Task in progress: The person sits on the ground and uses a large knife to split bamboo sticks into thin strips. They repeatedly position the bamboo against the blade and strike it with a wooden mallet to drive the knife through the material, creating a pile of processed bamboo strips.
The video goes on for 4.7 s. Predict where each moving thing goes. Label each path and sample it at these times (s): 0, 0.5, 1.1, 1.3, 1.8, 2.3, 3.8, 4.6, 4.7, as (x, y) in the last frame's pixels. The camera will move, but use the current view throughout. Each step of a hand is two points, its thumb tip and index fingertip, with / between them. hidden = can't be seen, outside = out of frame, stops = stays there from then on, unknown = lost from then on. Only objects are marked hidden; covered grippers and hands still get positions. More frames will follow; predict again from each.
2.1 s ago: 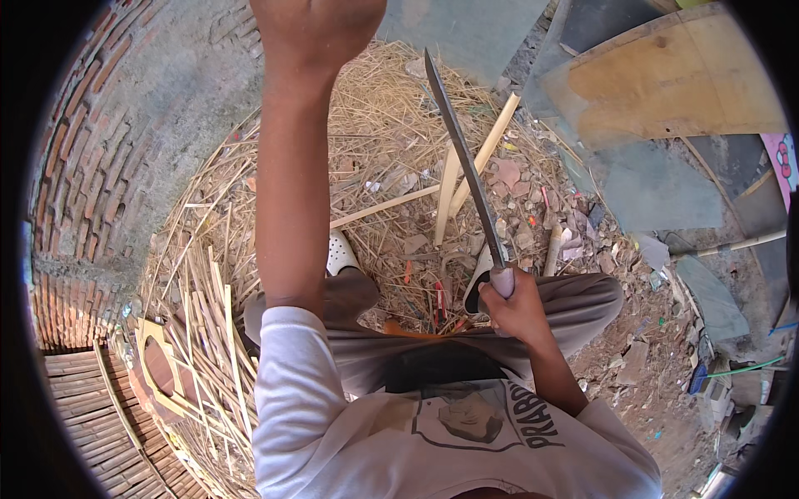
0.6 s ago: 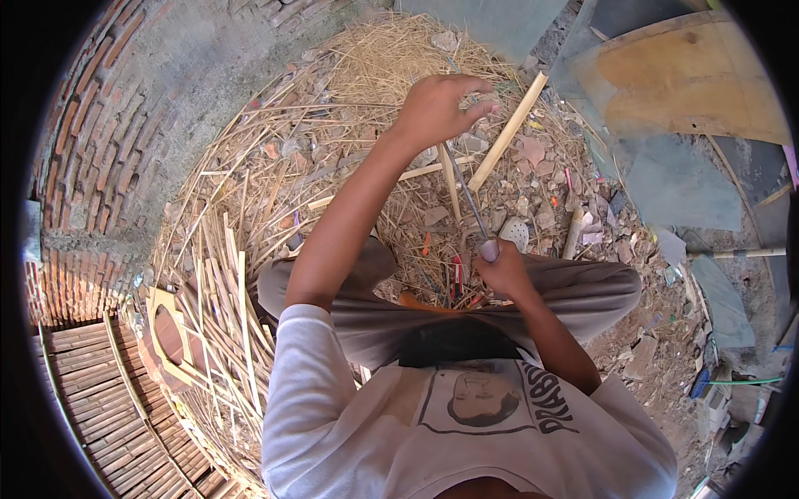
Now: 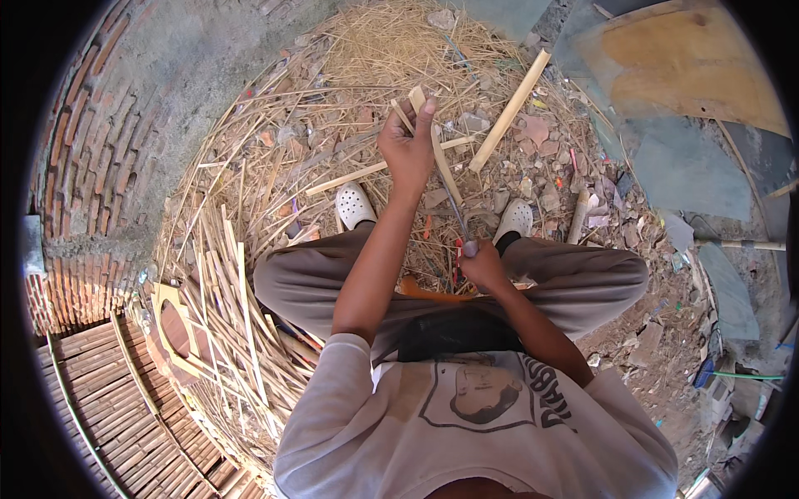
large knife: (454, 210) (465, 209) (452, 214) (461, 218) (458, 225) (462, 222) (445, 203) (457, 217) (458, 218)
split bamboo stick: (437, 152) (446, 160) (408, 170) (419, 177) (425, 170) (420, 160) (420, 161) (393, 143) (418, 129)
narrow split bamboo strip: hidden (465, 149) (428, 164) (449, 174) (443, 168) (436, 155) (447, 155) (411, 131) (440, 121)
left hand: (432, 106)/(430, 99) (460, 134)/(477, 123) (396, 138)/(427, 118) (400, 150)/(445, 140) (454, 151)/(461, 148) (449, 136)/(456, 132) (453, 153)/(451, 138) (400, 112)/(364, 94) (421, 107)/(397, 90)
right hand: (463, 259)/(467, 259) (474, 249)/(478, 244) (460, 240)/(467, 236) (464, 242)/(470, 240) (455, 249)/(456, 251) (461, 237)/(472, 231) (441, 223)/(450, 221) (453, 239)/(461, 238) (454, 238)/(461, 238)

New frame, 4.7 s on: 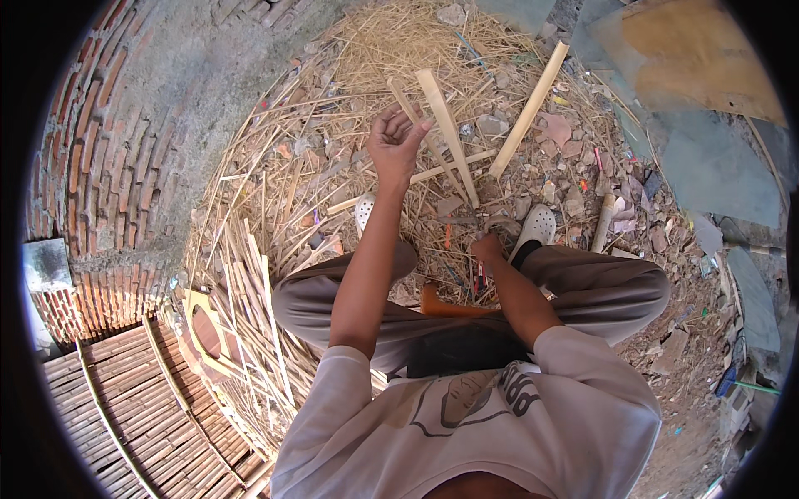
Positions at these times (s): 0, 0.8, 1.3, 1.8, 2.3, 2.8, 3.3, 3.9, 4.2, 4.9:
large knife: (479, 222) (473, 220) (481, 209) (517, 160) (590, 180) (567, 163) (560, 165) (555, 163) (548, 166) (558, 171)
split bamboo stick: (428, 140) (423, 156) (177, 220) hidden hidden hidden hidden hidden hidden hidden
narrow split bamboo strip: (448, 132) (550, 155) (550, 155) (550, 155) (550, 155) (532, 141) (482, 149) (229, 163) (218, 237) hidden
thin bamboo strip: (416, 178) (416, 178) (416, 178) (416, 178) (416, 178) (416, 178) (389, 174) (187, 293) (209, 342) hidden
left hand: (424, 121)/(400, 104) (415, 123)/(446, 127) (55, 308)/(85, 270) (258, 328)/(244, 339) (502, 212)/(494, 193) (489, 207)/(486, 201) (427, 190)/(423, 187) (194, 293)/(192, 294) (211, 342)/(212, 357) (503, 162)/(485, 147)
right hand: (476, 243)/(482, 242) (473, 245)/(478, 246) (482, 241)/(489, 242) (513, 233)/(515, 234) (542, 235)/(546, 239) (527, 223)/(533, 227) (524, 225)/(529, 228) (517, 224)/(522, 228) (513, 224)/(516, 228) (518, 230)/(521, 233)

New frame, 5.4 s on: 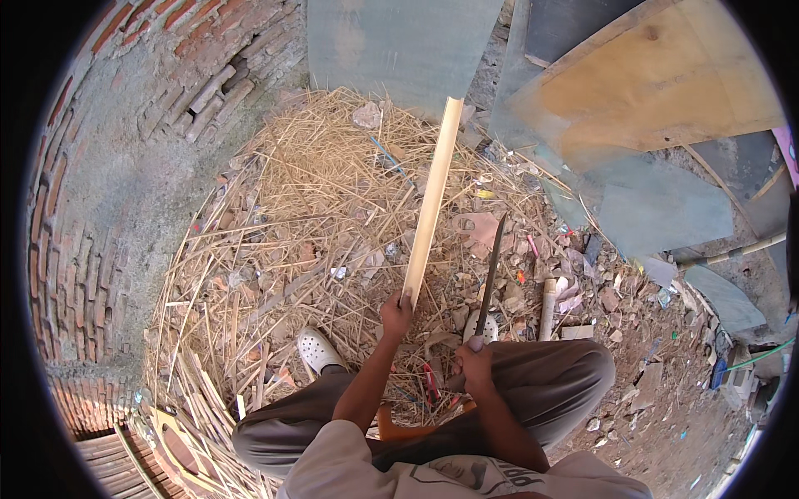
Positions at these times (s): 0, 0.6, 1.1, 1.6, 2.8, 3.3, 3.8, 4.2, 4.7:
large knife: (491, 279) (476, 273) (511, 278) (432, 319) (411, 322) (431, 321) (441, 360) (396, 326) (438, 329)
wide bamboo slat: (432, 202) (468, 125) (397, 324) (381, 344) (389, 349) (394, 364) (395, 379) (371, 349) (399, 280)
left hand: (410, 292)/(411, 295) (492, 139)/(477, 134) (403, 272)/(405, 254) (368, 333)/(393, 293) (362, 345)/(388, 297) (236, 376)/(135, 110) (473, 439)/(427, 224) (347, 355)/(290, 304) (406, 317)/(351, 277)
right hand: (458, 350)/(463, 353) (448, 340)/(451, 343) (478, 363)/(483, 367) (444, 452)/(454, 447) (449, 429)/(460, 429) (462, 432)/(469, 435) (459, 441)/(466, 444) (444, 421)/(450, 419) (458, 386)/(463, 389)

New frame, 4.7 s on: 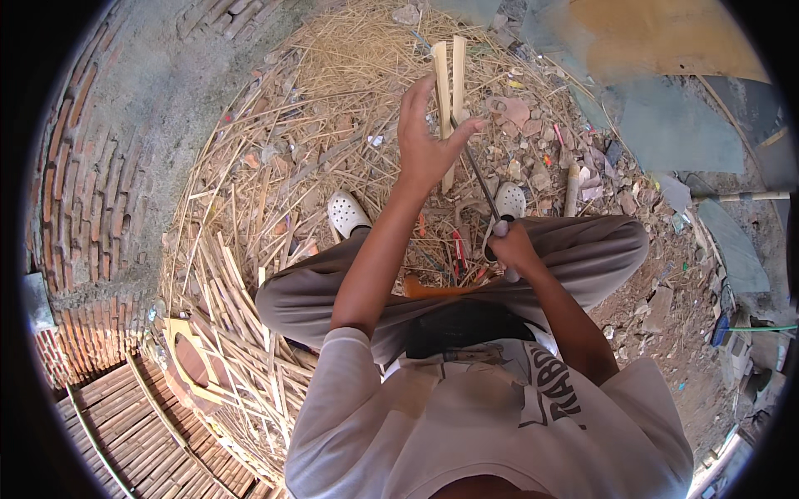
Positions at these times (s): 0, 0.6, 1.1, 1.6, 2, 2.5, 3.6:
large knife: (477, 175) (432, 169) (429, 128) (411, 126) (430, 168) (428, 160) (447, 140)
wide bamboo slat: (448, 112) (401, 123) (389, 88) (374, 106) (399, 78) (406, 85) (388, 103)
narrow split bamboo strip: hidden hidden hidden hidden (411, 96) (399, 90) (527, 173)
left hand: (466, 108)/(422, 69) (378, 67)/(379, 68) (408, 56)/(400, 55) (397, 66)/(387, 66) (415, 49)/(393, 31) (372, 40)/(390, 54) (338, 60)/(363, 72)
right hand: (493, 235)/(496, 240) (459, 245)/(463, 247) (429, 167)/(435, 166) (427, 173)/(434, 173) (444, 210)/(450, 214) (433, 202)/(439, 207) (448, 209)/(453, 211)

